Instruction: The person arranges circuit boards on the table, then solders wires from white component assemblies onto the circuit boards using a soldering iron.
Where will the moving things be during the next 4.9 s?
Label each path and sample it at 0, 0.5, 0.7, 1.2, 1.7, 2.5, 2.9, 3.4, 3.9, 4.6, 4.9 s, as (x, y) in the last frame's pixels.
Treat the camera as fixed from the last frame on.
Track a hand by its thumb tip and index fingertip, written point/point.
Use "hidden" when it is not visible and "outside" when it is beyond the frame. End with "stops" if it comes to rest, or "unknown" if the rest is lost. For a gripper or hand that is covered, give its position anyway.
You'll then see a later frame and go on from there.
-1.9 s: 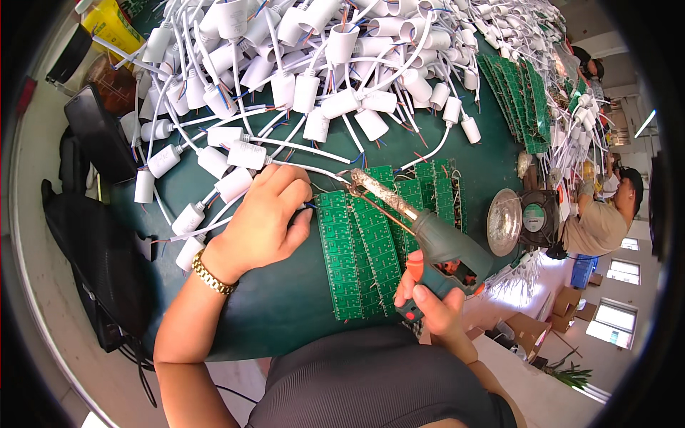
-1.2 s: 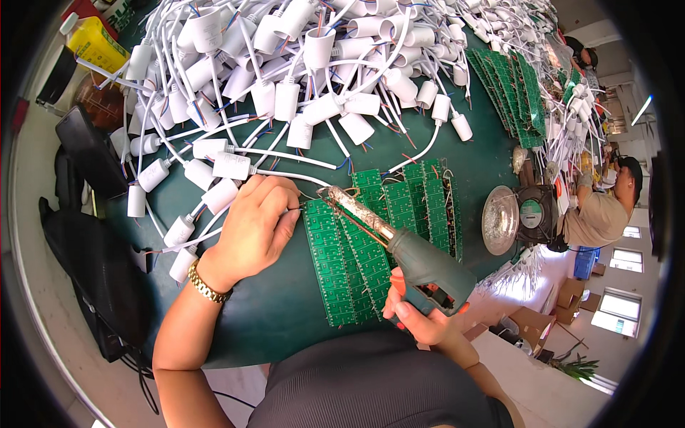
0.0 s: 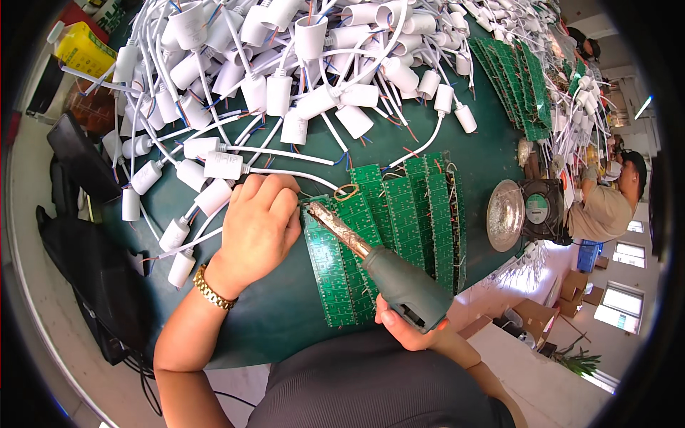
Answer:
green soldering gun: (392, 273) (423, 259) (429, 261) (446, 256) (455, 255) (430, 262) (407, 274) (390, 288) (392, 287) (410, 284) (402, 284)
white socket with cable: hidden hidden hidden hidden hidden (262, 238) (265, 231) (272, 232) stops
left hand: (287, 212)/(290, 207) (285, 210)/(288, 205) (286, 209)/(290, 204) (287, 209)/(289, 203) (272, 120)/(288, 105) (283, 246)/(285, 242) (284, 228)/(281, 225) stops
right hand: (376, 315)/(378, 306) (400, 312)/(395, 276) (404, 313)/(402, 273) (423, 302)/(419, 268) (430, 295)/(435, 267) (406, 309)/(410, 273) (386, 320)/(383, 287) (373, 329)/(376, 309) (376, 327)/(378, 309) (389, 324)/(386, 294) (381, 329)/(381, 310)

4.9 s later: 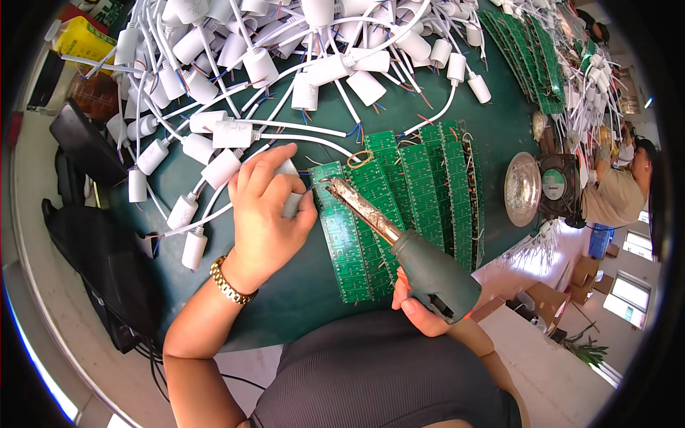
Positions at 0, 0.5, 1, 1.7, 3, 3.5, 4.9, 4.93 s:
green soldering gun: (421, 259) (427, 258) (411, 264) (437, 226) (414, 235) (430, 236) (400, 281) (399, 281)
white socket with cable: hidden hidden hidden hidden (63, 206) (287, 247) (295, 226) (295, 226)
left hand: (297, 198)/(296, 193) (298, 203)/(299, 201) (296, 205)/(298, 203) (298, 202)/(298, 200) (91, 202)/(13, 169) (300, 241)/(300, 235) (304, 217)/(308, 215) (304, 217)/(308, 214)
right hand: (399, 306)/(399, 286) (407, 304)/(401, 272) (395, 307)/(396, 289) (419, 286)/(395, 242) (408, 288)/(376, 244) (420, 291)/(391, 250) (386, 321)/(388, 300) (387, 321)/(388, 301)

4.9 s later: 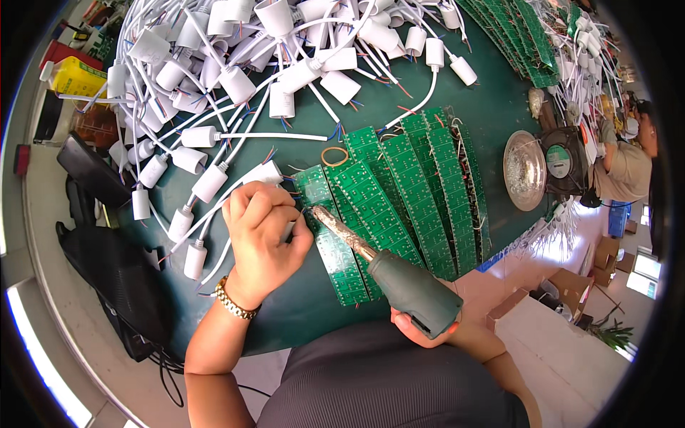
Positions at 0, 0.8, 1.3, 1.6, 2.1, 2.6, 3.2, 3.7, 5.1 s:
green soldering gun: (399, 279) (433, 267) (410, 282) (406, 280) (446, 274) (484, 247) (494, 235) (498, 235) (448, 270)
white socket with cable: hidden hidden hidden hidden hidden (295, 78) (295, 78) (294, 80) (274, 240)
left hand: (295, 221)/(296, 218) (292, 220)/(294, 217) (292, 221)/(292, 217) (296, 222)/(295, 218) (294, 220)/(294, 218) (294, 221)/(294, 220) (275, 260)/(258, 240) (276, 120)/(275, 92) (288, 234)/(296, 230)
right hand: (389, 321)/(388, 300) (419, 320)/(406, 274) (390, 321)/(392, 307) (388, 324)/(387, 306) (420, 325)/(415, 287) (468, 300)/(451, 253) (472, 285)/(460, 238) (480, 285)/(465, 243) (425, 319)/(414, 272)

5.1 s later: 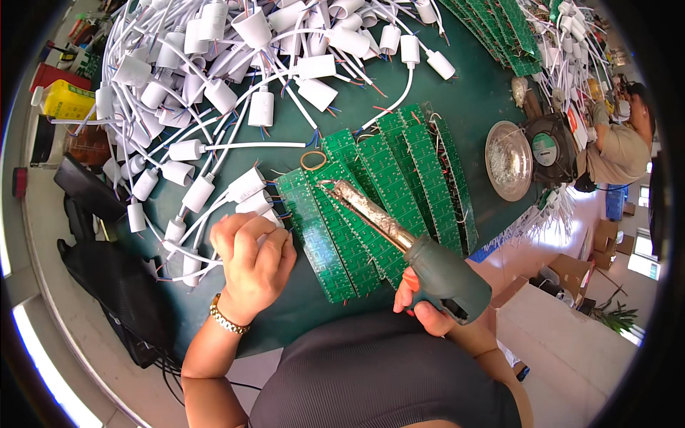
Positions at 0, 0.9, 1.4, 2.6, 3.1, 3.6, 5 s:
green soldering gun: (432, 265) (406, 287) (419, 287) (423, 279) (412, 276) (397, 283) (454, 272)
white socket with cable: (262, 244) (270, 241) (270, 241) (270, 246) (273, 242) (272, 231) (274, 242)
left hand: (276, 238)/(282, 233) (290, 238)/(293, 233) (290, 238)/(291, 232) (287, 239)/(289, 235) (281, 234)/(282, 228) (285, 232)/(282, 228) (279, 256)/(263, 235)
right hand: (412, 314)/(399, 269) (394, 324)/(388, 306) (396, 326)/(394, 309) (402, 323)/(395, 290) (389, 318)/(387, 291) (380, 324)/(375, 308) (426, 317)/(424, 280)

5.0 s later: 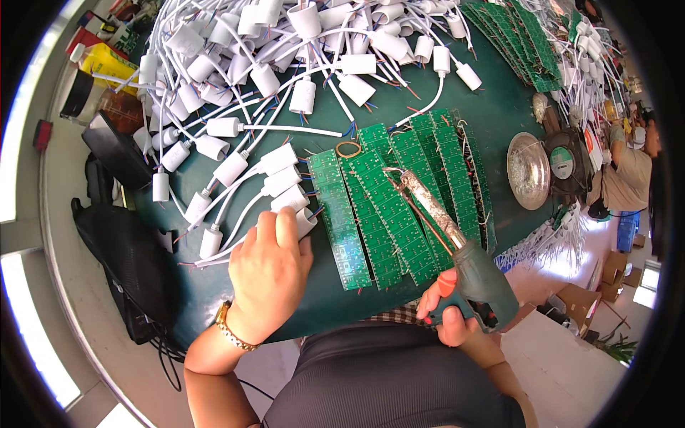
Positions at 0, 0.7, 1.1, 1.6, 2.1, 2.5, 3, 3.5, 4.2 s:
green soldering gun: (474, 270) (485, 270) (480, 268) (443, 278) (423, 294) (422, 297) (418, 300) (458, 294) (427, 297)
white socket with cable: (301, 224) (300, 194) stops
white socket with cable: hidden (295, 98) (121, 38) (274, 235) (292, 231) (299, 230) stops
white socket with cable: hidden hidden (323, 47) (338, 128) stops
left hand: (301, 243)/(290, 217) (282, 105)/(313, 97) (87, 50)/(116, 5) (297, 238)/(308, 224) (311, 233)/(314, 230) (315, 234)/(315, 231) (313, 228)/(316, 226) stops
right hand: (443, 316)/(445, 276) (459, 311)/(458, 272) (453, 308)/(453, 271) (424, 318)/(422, 283) (402, 326)/(398, 284) (404, 331)/(397, 294) (396, 331)/(397, 318) (417, 334)/(415, 296) (400, 335)/(402, 299)

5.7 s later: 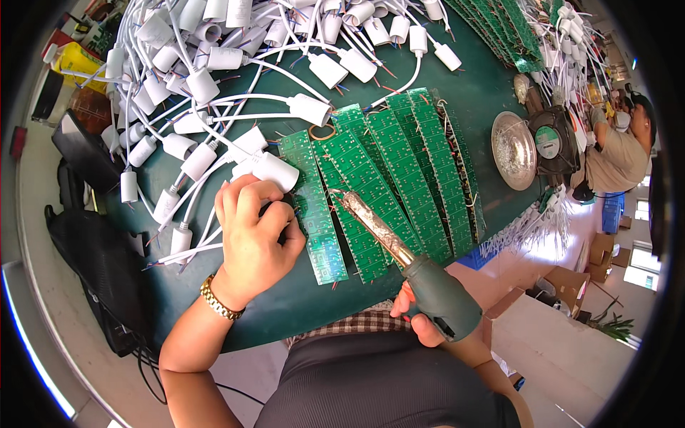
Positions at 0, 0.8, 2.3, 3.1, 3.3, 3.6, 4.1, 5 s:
green soldering gun: (429, 284) (427, 288) (406, 290) (386, 300) (378, 300) (397, 301) (406, 283) (410, 281)
white socket with cable: (310, 109) (317, 112) (264, 230) (263, 235) (262, 237) (267, 236) (282, 235) (286, 244)
left hand: (284, 222)/(287, 217) (310, 121)/(337, 98) (283, 234)/(291, 232) (287, 238)/(295, 229) (282, 236)/(295, 229) (285, 235)/(292, 225) (275, 245)/(286, 226) (269, 226)/(283, 211)
right hand: (399, 327)/(398, 289) (406, 320)/(405, 307) (379, 320)/(378, 299) (378, 332)/(377, 302) (376, 335)/(372, 302) (389, 327)/(381, 316) (385, 318)/(383, 283) (388, 325)/(384, 288)

